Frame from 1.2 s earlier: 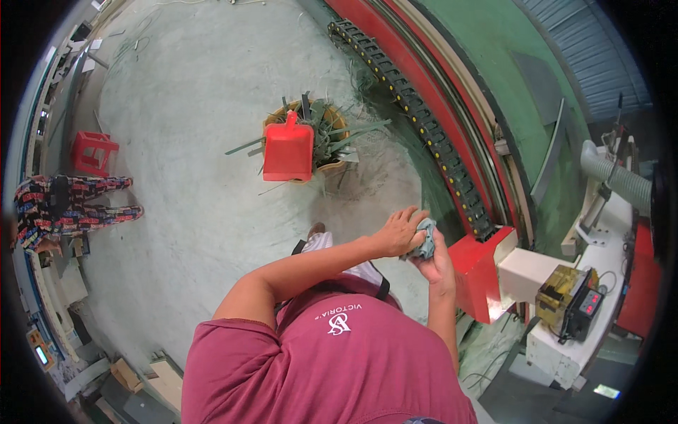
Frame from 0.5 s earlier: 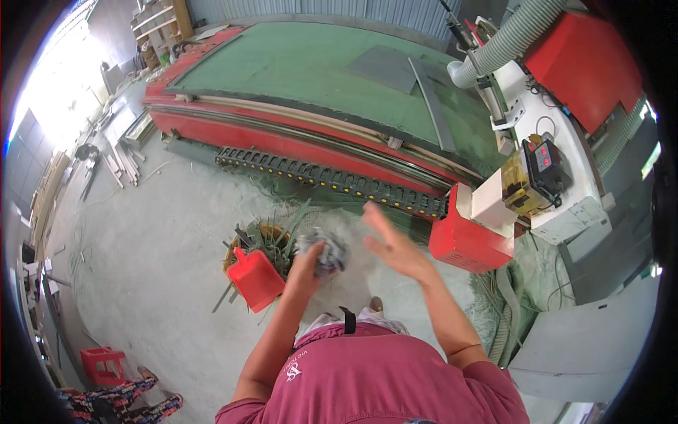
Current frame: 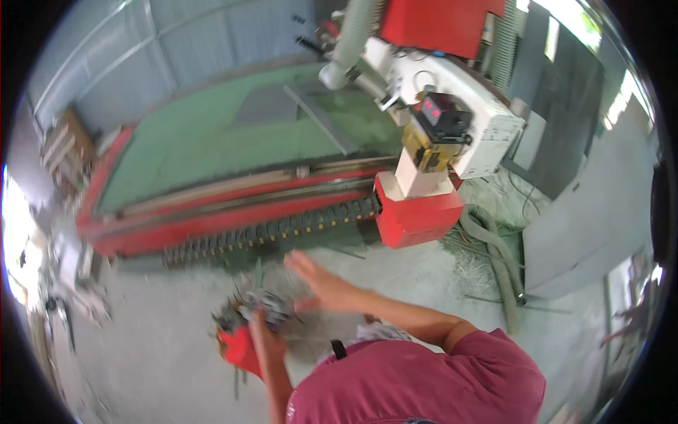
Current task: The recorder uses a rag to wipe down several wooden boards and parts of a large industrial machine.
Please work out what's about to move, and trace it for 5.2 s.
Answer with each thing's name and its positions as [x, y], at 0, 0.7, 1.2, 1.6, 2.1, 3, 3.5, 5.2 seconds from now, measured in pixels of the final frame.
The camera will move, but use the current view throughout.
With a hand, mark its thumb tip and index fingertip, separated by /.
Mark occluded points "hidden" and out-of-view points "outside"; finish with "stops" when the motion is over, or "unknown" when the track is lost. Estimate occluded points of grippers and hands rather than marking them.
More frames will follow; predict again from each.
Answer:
gray-blue rag: [267, 308] [515, 131] [550, 128] [504, 147] [492, 157] [558, 128] [460, 54] [524, 77]
left hand: [254, 307]/[260, 300] [407, 245]/[403, 239] [440, 224]/[435, 224] [445, 225]/[442, 226] [446, 218]/[441, 220] [377, 282]/[371, 284] [350, 271]/[349, 274] [415, 227]/[415, 229]
right hand: [297, 304]/[291, 256] [512, 147]/[525, 131] [543, 136]/[556, 129] [501, 156]/[509, 147] [499, 165]/[503, 150] [558, 134]/[565, 125] [467, 53]/[463, 44] [528, 75]/[518, 68]

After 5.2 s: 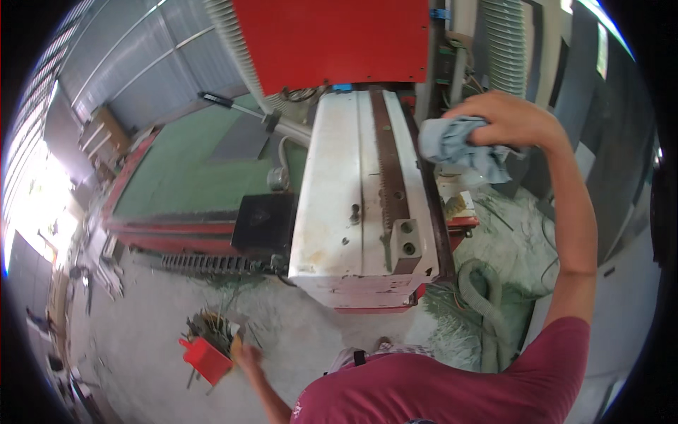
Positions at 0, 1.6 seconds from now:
left hand: [250, 349]/[249, 351] outside

